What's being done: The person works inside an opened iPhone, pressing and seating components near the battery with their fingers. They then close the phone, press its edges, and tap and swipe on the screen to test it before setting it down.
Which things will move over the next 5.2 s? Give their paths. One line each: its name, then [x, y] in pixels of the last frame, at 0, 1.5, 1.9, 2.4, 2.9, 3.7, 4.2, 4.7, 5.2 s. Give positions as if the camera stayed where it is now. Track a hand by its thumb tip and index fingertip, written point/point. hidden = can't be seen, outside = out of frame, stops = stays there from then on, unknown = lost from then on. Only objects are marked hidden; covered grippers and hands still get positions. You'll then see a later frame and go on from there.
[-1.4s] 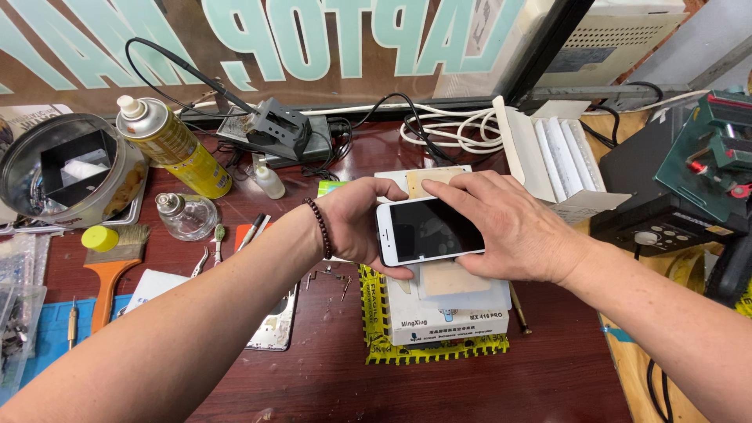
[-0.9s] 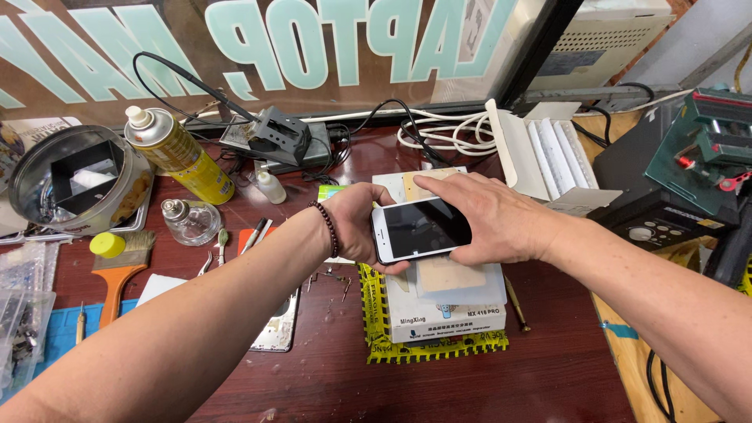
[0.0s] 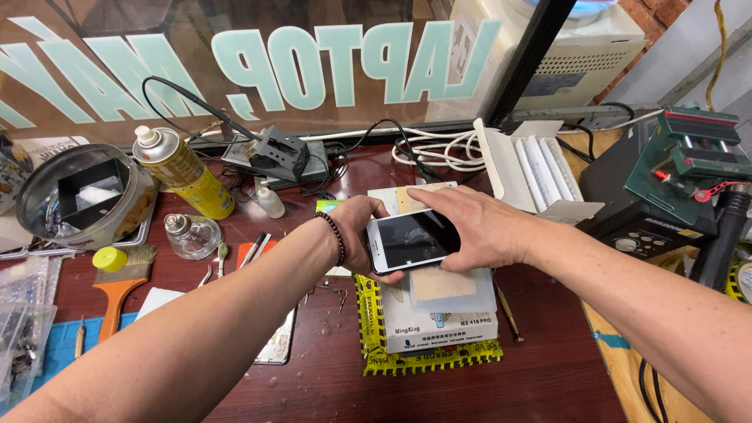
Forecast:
left hand: [390, 219]/[406, 227] [389, 218]/[405, 225] [389, 218]/[405, 225] [390, 218]/[404, 226] [389, 218]/[405, 226] [388, 218]/[407, 229] [389, 219]/[406, 226] [366, 192]/[391, 233] [322, 237]/[322, 246]
right hand: [451, 265]/[410, 186] [449, 264]/[411, 186] [448, 263]/[411, 186] [448, 263]/[408, 186] [451, 269]/[420, 180] [466, 265]/[454, 172] [467, 265]/[456, 173] [468, 267]/[460, 171] [510, 222]/[500, 215]

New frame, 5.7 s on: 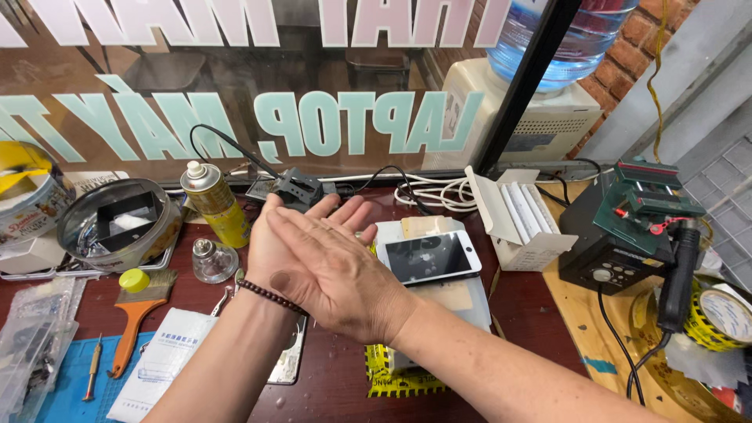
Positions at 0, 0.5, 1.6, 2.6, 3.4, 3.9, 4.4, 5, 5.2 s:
white iPhone: [428, 258] [428, 258] [407, 261] [413, 259] [413, 258] [416, 257] [422, 245] [423, 257] [423, 258]
left hand: [265, 196]/[333, 195] [270, 248]/[303, 249] [320, 369]/[307, 349] [333, 374]/[314, 356] [321, 328]/[314, 322] [363, 280]/[369, 279] [394, 272]/[391, 268] [377, 273]/[381, 270] [376, 273]/[386, 273]
right hand: [271, 278]/[276, 207] [491, 233]/[487, 225] [425, 288]/[389, 221] [436, 286]/[396, 219] [437, 286]/[400, 217] [436, 282]/[399, 214] [433, 276]/[430, 206] [431, 291]/[438, 218] [430, 292]/[437, 221]

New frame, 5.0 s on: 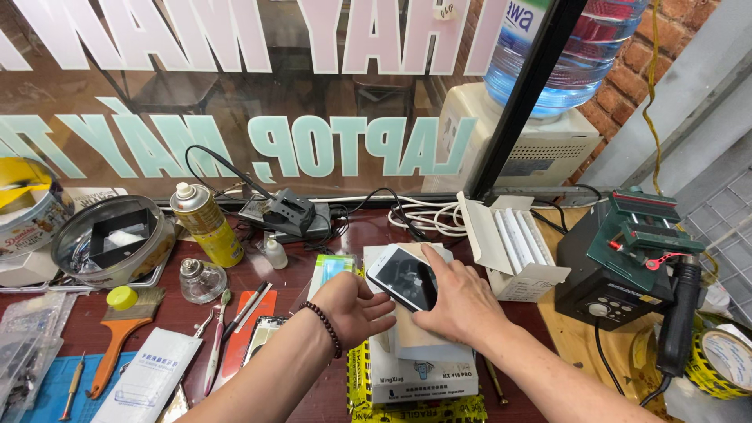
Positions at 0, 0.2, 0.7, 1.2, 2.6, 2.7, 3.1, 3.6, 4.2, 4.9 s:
left hand: [368, 297]/[373, 293] [366, 297]/[378, 296] [402, 323]/[392, 314] [398, 324]/[388, 315] [405, 326]/[385, 319] [405, 325]/[385, 319] [406, 326]/[386, 321] stops
right hand: [420, 318]/[430, 243] [419, 320]/[429, 245] [449, 271]/[457, 251] [481, 322]/[467, 318] [443, 336]/[449, 333] stops

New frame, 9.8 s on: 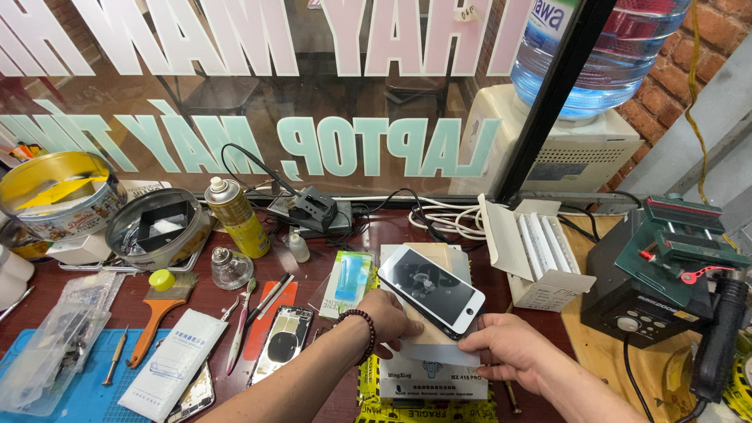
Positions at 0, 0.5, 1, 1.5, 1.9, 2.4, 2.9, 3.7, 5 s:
right hand: [462, 343]/[463, 339] [461, 343]/[463, 338] [462, 342]/[463, 340] [462, 343]/[463, 340] [461, 343]/[464, 339] [462, 342]/[463, 339] [462, 342]/[463, 338] [461, 342]/[463, 338] [481, 336]/[503, 302]

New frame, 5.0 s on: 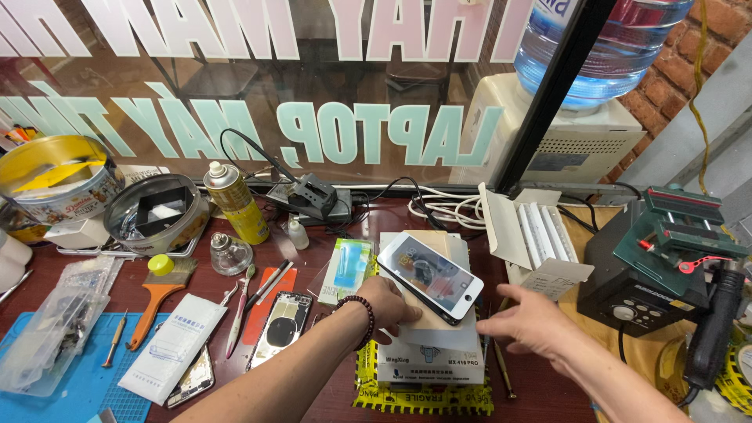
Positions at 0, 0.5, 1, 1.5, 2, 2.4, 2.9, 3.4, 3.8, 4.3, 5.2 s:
left hand: [420, 315]/[405, 310] [424, 317]/[407, 314] [369, 263]/[368, 255] [360, 243]/[373, 253] [348, 243]/[371, 257] [398, 304]/[387, 289] [407, 312]/[392, 287] [406, 309]/[359, 251] [408, 310]/[366, 248] stops
right hand: [478, 324]/[501, 291] [463, 273]/[457, 246] [488, 291]/[472, 278] [470, 286]/[448, 279] [461, 281]/[443, 276] [471, 276]/[451, 274] [465, 265]/[447, 253] [482, 281]/[465, 277] [483, 284]/[465, 280] [479, 290]/[463, 277] [482, 292]/[462, 285]

